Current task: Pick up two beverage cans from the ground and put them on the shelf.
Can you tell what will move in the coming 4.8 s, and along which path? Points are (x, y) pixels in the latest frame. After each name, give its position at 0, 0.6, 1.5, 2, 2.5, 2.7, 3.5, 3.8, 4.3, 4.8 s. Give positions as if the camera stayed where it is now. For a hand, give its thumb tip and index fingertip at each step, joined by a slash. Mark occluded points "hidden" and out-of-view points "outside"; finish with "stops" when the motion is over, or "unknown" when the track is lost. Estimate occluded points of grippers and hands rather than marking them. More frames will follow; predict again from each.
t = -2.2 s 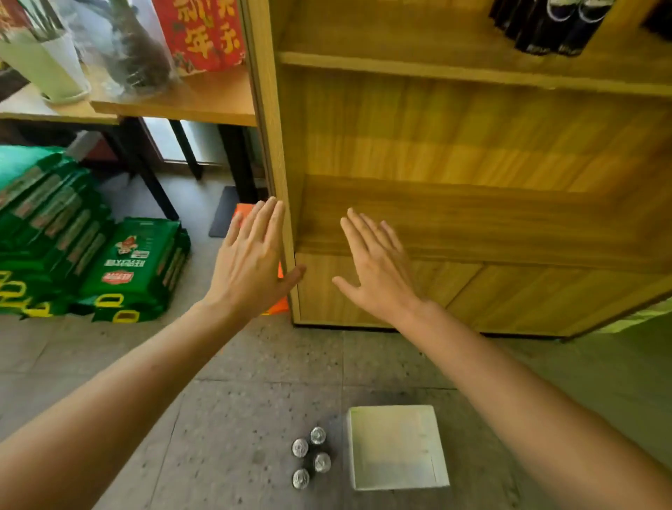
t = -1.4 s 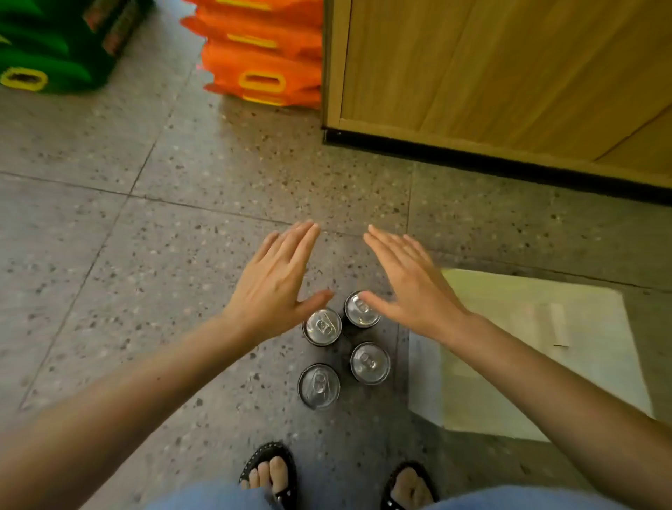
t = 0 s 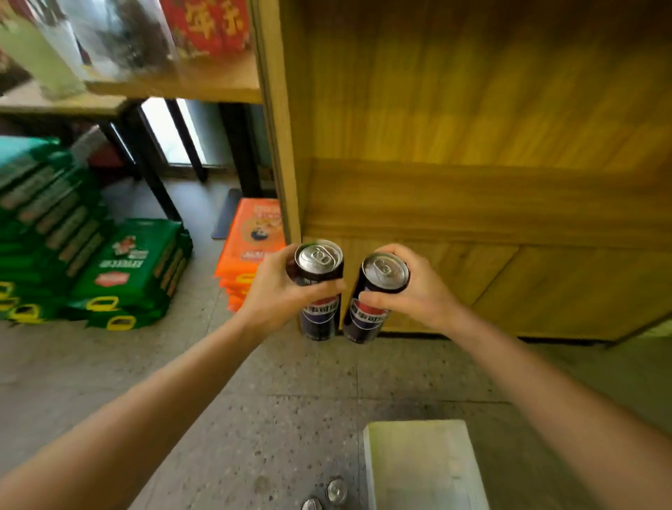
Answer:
black Pepsi can: (319, 290) outside outside outside outside outside outside stops
black Pepsi can: (375, 297) outside outside outside outside outside outside stops
left hand: (342, 290)/(333, 257) outside outside outside outside outside outside outside outside (246, 271)/(206, 204)
right hand: (358, 301)/(368, 263) outside outside outside outside outside outside outside outside (274, 276)/(294, 209)

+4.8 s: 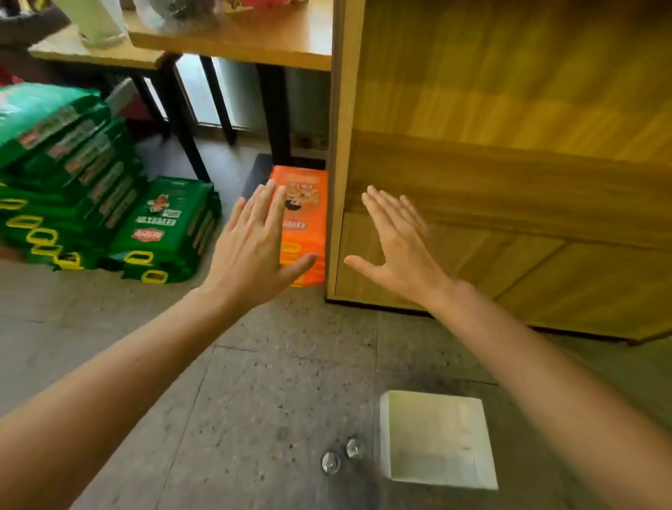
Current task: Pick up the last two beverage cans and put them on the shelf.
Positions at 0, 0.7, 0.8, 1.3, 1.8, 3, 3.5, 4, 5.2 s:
black Pepsi can: (332, 462) (332, 462) (332, 462) (331, 461) (324, 397) outside outside outside outside
black Pepsi can: (354, 448) (354, 448) (354, 448) (350, 449) (357, 396) outside outside outside outside
left hand: (319, 252)/(282, 181) (330, 417)/(317, 378) (331, 434)/(320, 394) (339, 478)/(328, 449) (334, 409)/(327, 377) unknown
right hand: (341, 258)/(364, 192) (340, 421)/(344, 385) (340, 437)/(344, 399) (345, 461)/(347, 434) (351, 400)/(357, 364) unknown

